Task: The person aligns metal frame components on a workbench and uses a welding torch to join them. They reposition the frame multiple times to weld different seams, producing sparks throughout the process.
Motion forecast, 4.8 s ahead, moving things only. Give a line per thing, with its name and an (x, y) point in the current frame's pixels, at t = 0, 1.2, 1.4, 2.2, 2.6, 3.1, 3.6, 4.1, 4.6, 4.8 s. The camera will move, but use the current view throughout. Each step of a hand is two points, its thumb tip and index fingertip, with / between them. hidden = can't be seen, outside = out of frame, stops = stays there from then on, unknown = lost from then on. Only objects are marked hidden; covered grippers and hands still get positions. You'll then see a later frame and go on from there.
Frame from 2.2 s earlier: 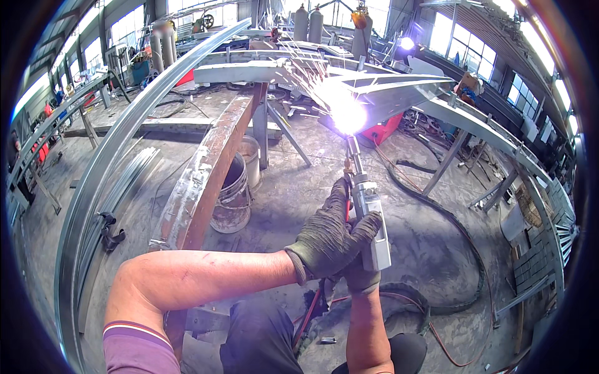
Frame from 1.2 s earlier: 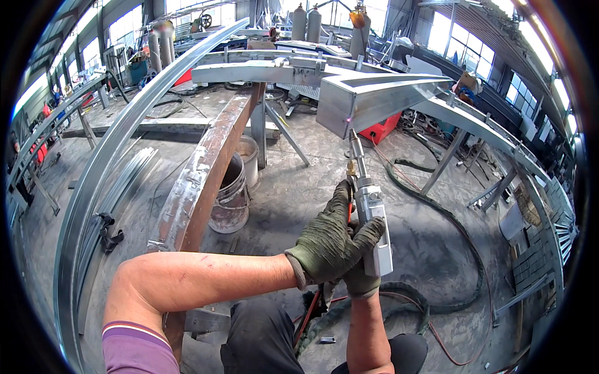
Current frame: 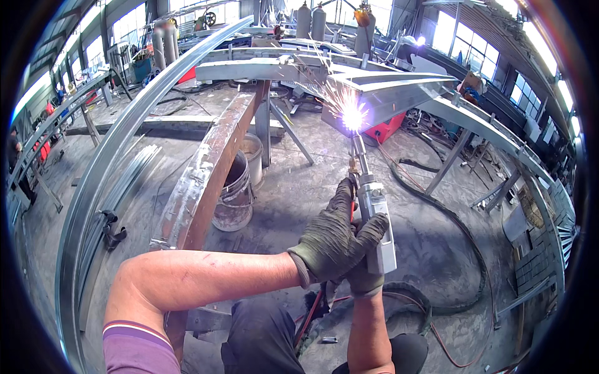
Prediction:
right hand: (342, 241)/(351, 224) (345, 238)/(346, 230) (349, 235)/(350, 228) (352, 232)/(350, 223) (352, 231)/(348, 225) (346, 235)/(352, 224) (347, 234)/(346, 226) (350, 233)/(346, 224) (346, 235)/(348, 226) (352, 233)/(347, 228)

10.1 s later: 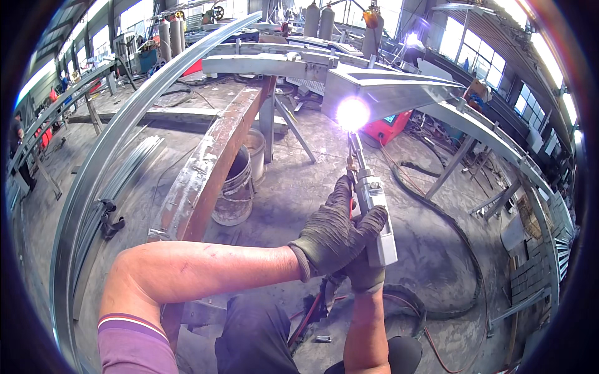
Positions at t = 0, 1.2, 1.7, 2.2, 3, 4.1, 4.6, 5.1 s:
left hand: (379, 212)/(356, 182) (375, 210)/(352, 183) (370, 203)/(353, 184) (377, 212)/(359, 188) (372, 202)/(354, 178) stops
right hand: (342, 235)/(346, 227) (345, 232)/(347, 224) (346, 225)/(345, 221) (347, 231)/(353, 220) (341, 224)/(347, 212) (345, 222)/(344, 219) (345, 223)/(345, 219) (341, 226)/(342, 223)

